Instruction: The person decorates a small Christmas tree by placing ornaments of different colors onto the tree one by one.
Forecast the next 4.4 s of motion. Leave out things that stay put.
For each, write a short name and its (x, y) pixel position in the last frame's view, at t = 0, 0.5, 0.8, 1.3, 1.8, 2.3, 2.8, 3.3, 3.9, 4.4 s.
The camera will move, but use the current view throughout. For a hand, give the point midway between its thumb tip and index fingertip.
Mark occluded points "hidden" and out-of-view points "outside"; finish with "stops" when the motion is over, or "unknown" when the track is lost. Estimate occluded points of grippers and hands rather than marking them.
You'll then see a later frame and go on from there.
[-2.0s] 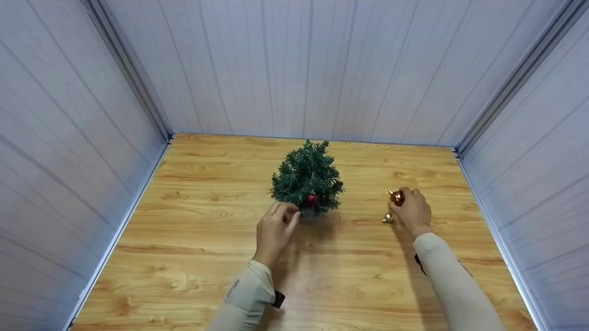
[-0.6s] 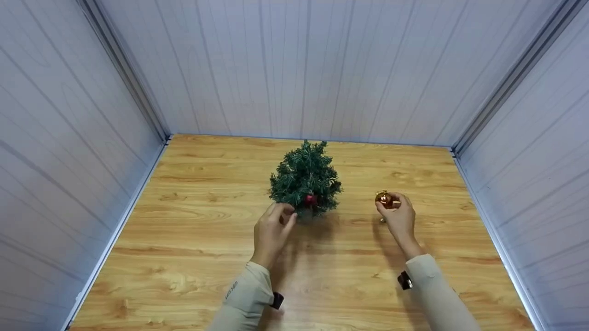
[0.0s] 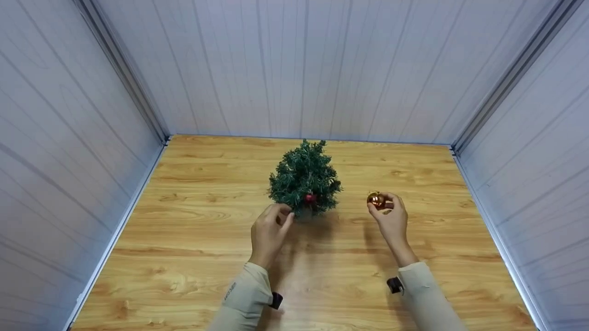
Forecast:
large copper-gold ball ornament: (375, 200) (370, 204) (366, 207) (361, 209) (359, 212) (356, 214) (353, 214) (347, 218) (341, 221) (337, 223)
left hand: (288, 210) (286, 209) (284, 209) (279, 207) (272, 206) (269, 204) (269, 204) (270, 205) stops
right hand: (372, 197) (366, 202) (361, 204) (357, 206) (355, 208) (352, 211) (348, 211) (343, 214) (337, 217) (333, 221)

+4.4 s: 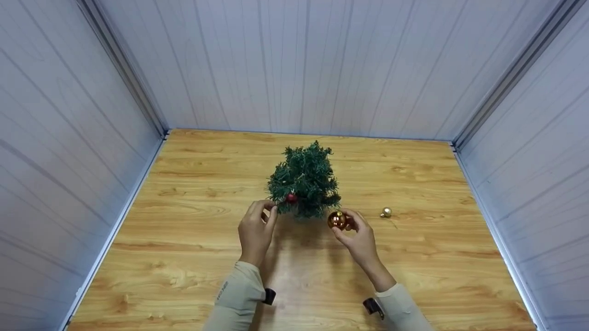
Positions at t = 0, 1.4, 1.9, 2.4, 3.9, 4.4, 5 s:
large copper-gold ball ornament: (337, 220) (329, 227) (326, 229) (322, 231) (321, 235) (317, 241) (316, 245)
left hand: (271, 204) (280, 211) (301, 218) (311, 220) (306, 220) (306, 219) (312, 224)
right hand: (333, 217) (322, 223) (319, 226) (316, 229) (315, 233) (311, 238) (310, 242)

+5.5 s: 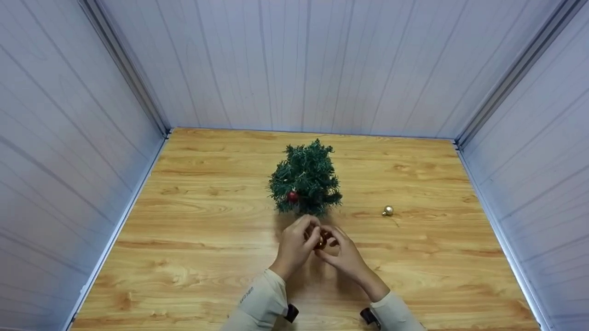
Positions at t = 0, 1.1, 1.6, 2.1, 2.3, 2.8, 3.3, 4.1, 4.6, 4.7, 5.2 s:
large copper-gold ball ornament: (320, 242) (320, 243) (321, 239) (322, 238) (323, 238) (320, 232) (322, 224) (322, 222) (322, 226) stops
left hand: (316, 225) (318, 227) (322, 224) (322, 225) (321, 226) (316, 218) (314, 211) (312, 208) (313, 212) stops
right hand: (312, 237) (319, 231) (321, 224) (322, 221) (322, 221) (323, 218) (325, 211) (324, 208) (323, 212) stops

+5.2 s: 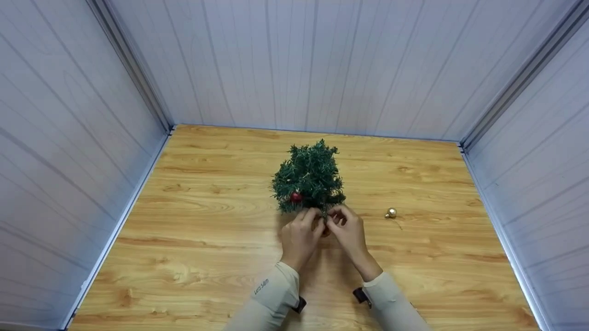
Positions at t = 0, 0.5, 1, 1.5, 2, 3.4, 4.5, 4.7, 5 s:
small pale gold ball ornament: (391, 213) (391, 213) (391, 213) (391, 213) (391, 213) (390, 216) (388, 221) (385, 222) (381, 223)
left hand: (317, 214) (318, 214) (316, 215) (301, 220) (280, 208) stops
right hand: (325, 213) (326, 214) (329, 213) (345, 212) (376, 205) (387, 213) (383, 222) (380, 222) (375, 223)

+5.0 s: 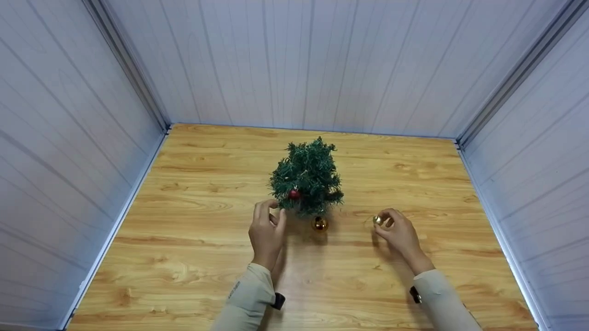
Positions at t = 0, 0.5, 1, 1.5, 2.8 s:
small pale gold ball ornament: (378, 220) (371, 221) (366, 219) (361, 214) (356, 205)
right hand: (373, 220) (367, 219) (362, 218) (356, 213) (352, 203)

